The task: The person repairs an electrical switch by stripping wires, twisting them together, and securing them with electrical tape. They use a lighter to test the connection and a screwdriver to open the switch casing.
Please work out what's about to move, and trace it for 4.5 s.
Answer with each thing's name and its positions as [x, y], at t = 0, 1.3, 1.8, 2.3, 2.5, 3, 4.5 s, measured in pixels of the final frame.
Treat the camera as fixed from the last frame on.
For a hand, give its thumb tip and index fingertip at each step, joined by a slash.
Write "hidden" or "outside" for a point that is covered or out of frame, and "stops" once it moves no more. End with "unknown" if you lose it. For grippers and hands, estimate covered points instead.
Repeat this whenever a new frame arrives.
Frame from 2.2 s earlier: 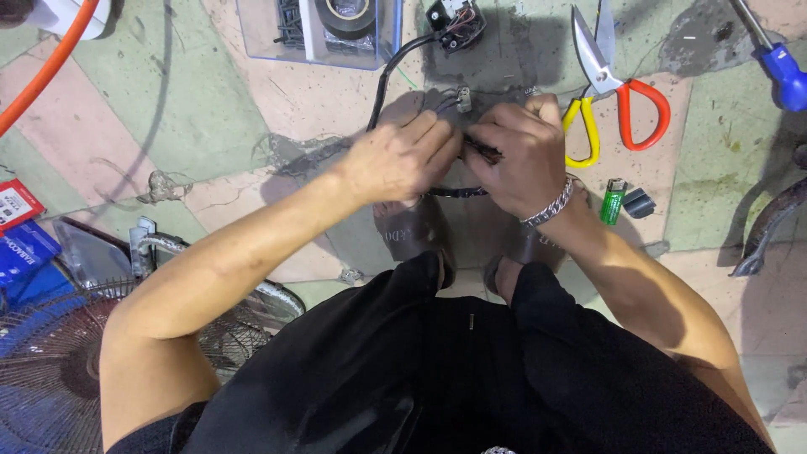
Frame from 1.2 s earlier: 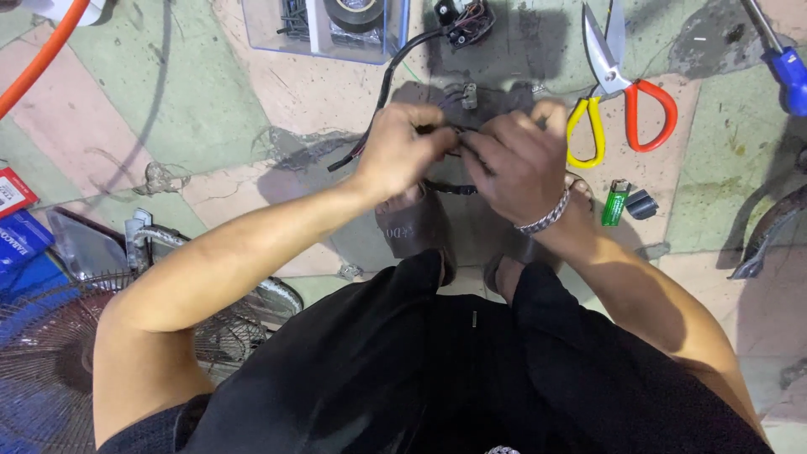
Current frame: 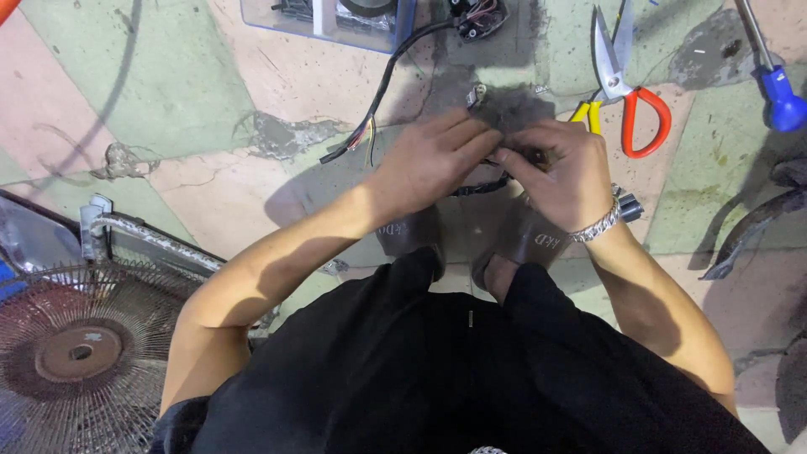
scissors with red and yellow handles: [615, 88] [615, 88] [615, 88] [615, 88] [615, 88] [615, 88] [570, 155]
black switch with red button and wire harness: [494, 161] [498, 162] [496, 145] [489, 109] [493, 104] [517, 127] [515, 139]
left hand: [492, 141]/[496, 137] [492, 164]/[497, 138] [479, 136]/[485, 124] [473, 96]/[460, 69] [469, 90]/[455, 65] [515, 111]/[513, 86] [536, 92]/[536, 82]
right hand: [503, 156]/[507, 146] [509, 161]/[511, 155] [519, 145]/[527, 137] [526, 116]/[537, 99] [535, 105]/[544, 85] [538, 113]/[546, 106] [542, 172]/[580, 129]

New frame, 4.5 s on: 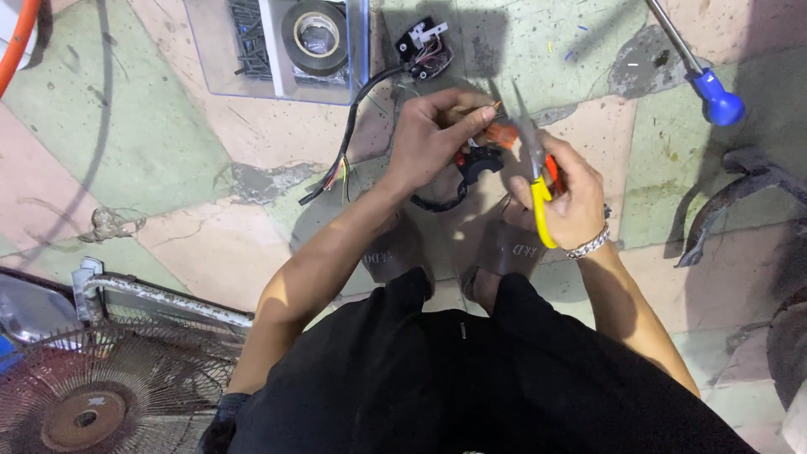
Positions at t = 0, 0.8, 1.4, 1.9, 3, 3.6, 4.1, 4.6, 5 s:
scissors with red and yellow handles: [536, 161] [527, 152] [530, 152] [527, 165] [526, 165] [531, 171] [517, 167] [513, 179] [547, 146]
black switch with red button and wire harness: [479, 154] [481, 157] [481, 158] [478, 159] [478, 161] [476, 163] [471, 163] [472, 174] [478, 147]
left hand: [492, 110]/[491, 101] [491, 124]/[489, 124] [488, 123]/[487, 131] [486, 126]/[488, 132] [481, 127]/[481, 144] [482, 132]/[483, 148] [466, 119]/[475, 142] [491, 151]/[474, 149] [504, 167]/[474, 102]
right hand: [510, 181]/[538, 138] [504, 158]/[526, 138] [504, 162]/[527, 139] [507, 178]/[521, 158] [503, 177]/[527, 158] [510, 183]/[512, 176] [502, 183]/[518, 159] [499, 190]/[503, 187] [522, 165]/[527, 152]

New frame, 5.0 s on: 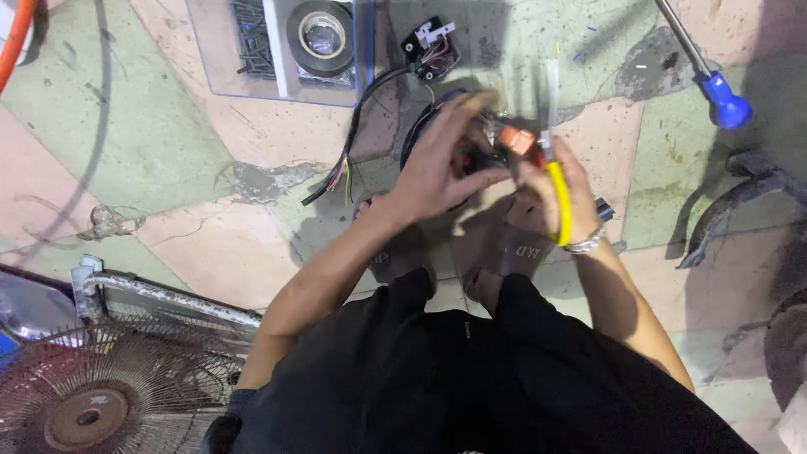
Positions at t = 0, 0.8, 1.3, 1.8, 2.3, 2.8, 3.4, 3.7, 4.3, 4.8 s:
scissors with red and yellow handles: [550, 149] [508, 172] [507, 170] [508, 171] [510, 168] [510, 179] [600, 89] stops
black switch with red button and wire harness: [482, 149] [473, 156] [477, 163] [479, 170] [469, 170] [472, 166] [476, 171] [467, 183] [456, 181] [457, 193]
left hand: [508, 169]/[479, 104] [461, 132]/[458, 121] [472, 141]/[470, 140] [476, 147]/[469, 151] [470, 143]/[470, 161] [473, 144]/[471, 149] [468, 157]/[466, 143] [463, 163]/[461, 149] [445, 162]/[438, 130] [438, 189]/[440, 181]
right hand: [524, 167]/[528, 154] [487, 192]/[513, 158] [489, 186]/[506, 164] [493, 181]/[508, 164] [492, 178]/[511, 156] [493, 192]/[496, 181] [522, 168]/[536, 138] [469, 169]/[468, 170] [452, 164]/[459, 165] [454, 177]/[453, 174]

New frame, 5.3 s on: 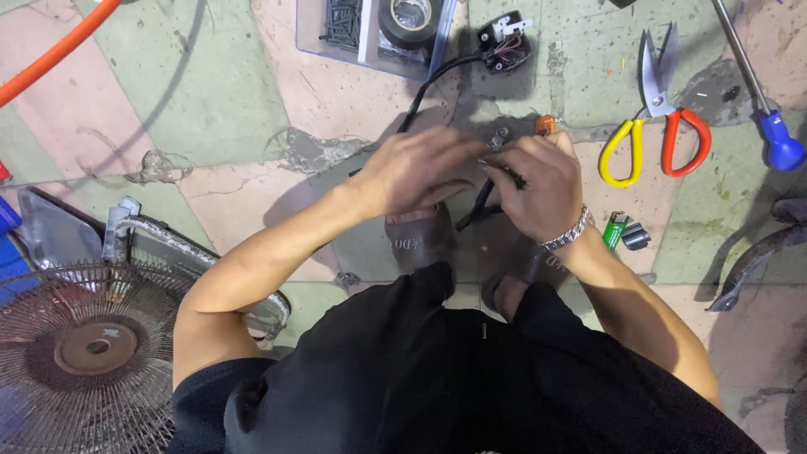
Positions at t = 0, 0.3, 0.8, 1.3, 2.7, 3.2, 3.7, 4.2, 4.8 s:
black switch with red button and wire harness: [488, 179] [490, 182] [488, 176] [488, 176] [490, 175] [490, 177] [485, 175] [489, 157] [492, 152]
left hand: [473, 174]/[471, 158] [470, 163]/[471, 159] [333, 30]/[333, 22] unknown
right hand: [482, 161]/[493, 164] [487, 164]/[488, 162] [494, 166]/[494, 154] [492, 159]/[491, 151] [494, 162]/[492, 159] [493, 166]/[492, 160] [489, 173]/[496, 133] [503, 152]/[514, 145] [521, 136]/[522, 132]

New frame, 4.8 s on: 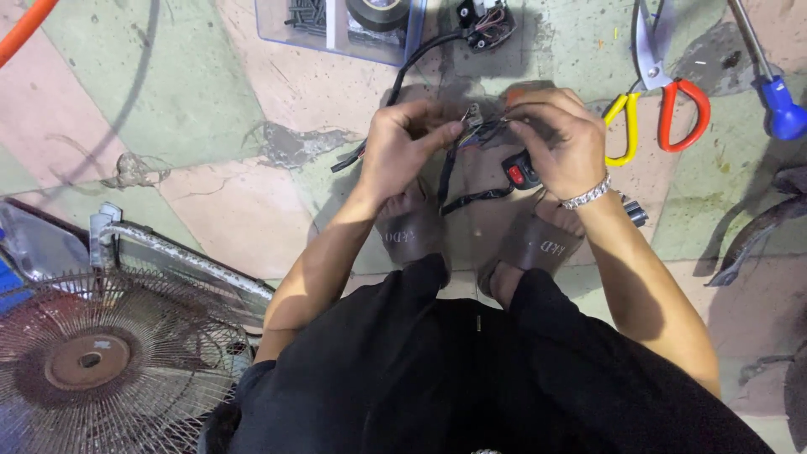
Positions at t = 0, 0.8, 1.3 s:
black switch with red button and wire harness: [479, 139] [493, 153] [492, 154]
left hand: [464, 128]/[454, 117] [491, 147]/[485, 118] [484, 151]/[484, 109]
right hand: [509, 119]/[510, 115] [511, 135]/[509, 133] [512, 154]/[508, 140]

